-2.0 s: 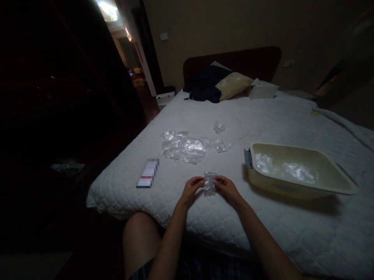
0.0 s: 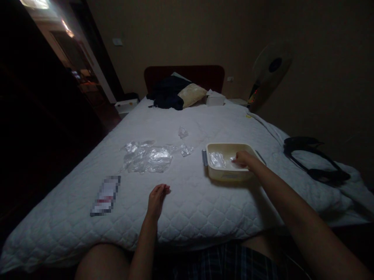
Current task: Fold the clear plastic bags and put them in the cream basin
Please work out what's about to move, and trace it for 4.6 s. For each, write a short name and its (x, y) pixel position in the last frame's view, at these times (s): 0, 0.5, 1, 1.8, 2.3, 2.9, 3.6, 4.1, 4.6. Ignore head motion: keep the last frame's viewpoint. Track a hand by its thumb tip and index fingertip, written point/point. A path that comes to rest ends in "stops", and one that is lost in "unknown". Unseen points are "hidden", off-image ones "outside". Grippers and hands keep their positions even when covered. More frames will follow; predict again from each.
large crinkled clear plastic bag: (154, 160) (154, 160) (154, 160) (154, 160) (154, 160) (156, 163) (155, 165) (164, 176) (165, 197)
right hand: (233, 162)/(238, 163) (233, 161)/(236, 161) (231, 163)/(232, 163) (190, 163)/(186, 162) (174, 168)/(172, 165) (167, 173)/(166, 172) (170, 163)/(170, 163) (174, 167)/(173, 169) (173, 181)/(175, 182)

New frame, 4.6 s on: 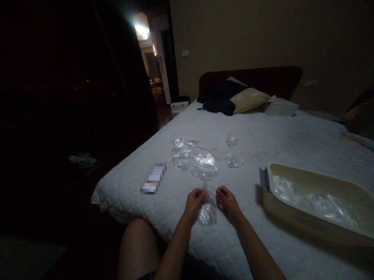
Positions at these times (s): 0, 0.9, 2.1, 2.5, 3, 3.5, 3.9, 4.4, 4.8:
large crinkled clear plastic bag: (207, 207) (212, 207) (211, 200) (214, 199) (215, 202) (218, 207) (217, 223) (213, 219) (214, 210)
left hand: (207, 192)/(206, 195) (204, 192)/(205, 194) (199, 190)/(199, 191) (189, 186)/(200, 188) (203, 191)/(202, 193) (190, 187)/(198, 193) (204, 194)/(206, 197) (204, 194)/(203, 197) (197, 190)/(197, 193)

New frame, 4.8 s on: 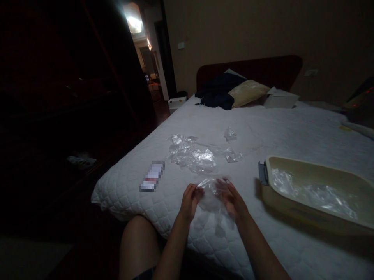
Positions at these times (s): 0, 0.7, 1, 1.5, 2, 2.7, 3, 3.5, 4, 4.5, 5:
large crinkled clear plastic bag: (213, 205) (214, 215) (213, 212) (213, 212) (218, 211) (211, 206) (212, 209) (215, 208) (214, 208) (218, 212) (217, 213)
left hand: (196, 186)/(196, 189) (197, 185)/(200, 188) (196, 184)/(200, 188) (197, 184)/(202, 188) (204, 185)/(205, 187) (197, 181)/(197, 188) (199, 191)/(196, 187) (200, 198)/(201, 193) (198, 196)/(197, 194) (199, 202)/(203, 202) (201, 205)/(204, 204)
right hand: (229, 183)/(224, 179) (222, 185)/(219, 181) (222, 184)/(220, 185) (227, 188)/(224, 188) (235, 184)/(230, 188) (228, 190)/(229, 190) (230, 190)/(230, 190) (231, 194)/(233, 189) (231, 203)/(231, 203) (245, 215)/(244, 214) (236, 233)/(240, 219)

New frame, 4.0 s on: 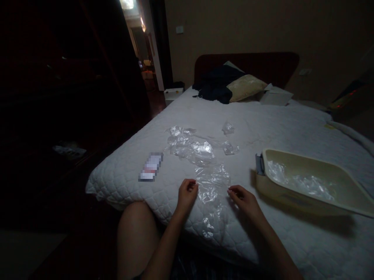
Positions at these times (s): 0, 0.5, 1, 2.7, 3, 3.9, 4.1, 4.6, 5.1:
large crinkled clear plastic bag: (213, 196) (216, 200) (215, 200) (215, 200) (216, 199) (216, 201) stops
left hand: (197, 186)/(196, 183) (199, 191)/(202, 191) (200, 193)/(203, 193) (193, 182)/(193, 180) (198, 171)/(197, 177) (201, 178)/(200, 175) stops
right hand: (229, 192)/(229, 191) (241, 202)/(240, 201) (233, 218)/(236, 205) (241, 188)/(240, 189) (235, 171)/(234, 177) (230, 176)/(228, 176) stops

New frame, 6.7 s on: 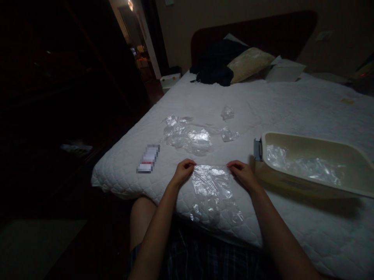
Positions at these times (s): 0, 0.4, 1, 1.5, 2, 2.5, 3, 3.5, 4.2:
large crinkled clear plastic bag: (213, 192) (212, 192) (207, 197) (212, 195) (212, 192) (212, 192) (212, 192) (212, 195) (215, 194)
left hand: (193, 168)/(196, 165) (195, 168)/(196, 164) (196, 171)/(197, 173) (198, 170)/(197, 172) (189, 167)/(189, 171) (195, 171)/(194, 173) (195, 178)/(195, 174) (192, 176)/(194, 173) (190, 178)/(195, 177)
right hand: (230, 167)/(228, 166) (228, 166)/(228, 167) (205, 169)/(206, 170) (222, 171)/(224, 171) (232, 170)/(235, 178) (226, 175)/(229, 177) (227, 177)/(229, 176) (229, 178)/(230, 175) (235, 175)/(230, 173)

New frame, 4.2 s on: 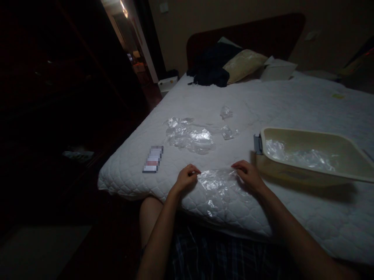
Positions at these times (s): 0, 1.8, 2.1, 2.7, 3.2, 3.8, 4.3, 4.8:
large crinkled clear plastic bag: (220, 189) (216, 177) stops
right hand: (238, 170)/(233, 168) (230, 168)/(232, 169) (231, 170)/(231, 169) (230, 171)/(231, 170) (232, 165)/(232, 171) (229, 170)/(231, 169) stops

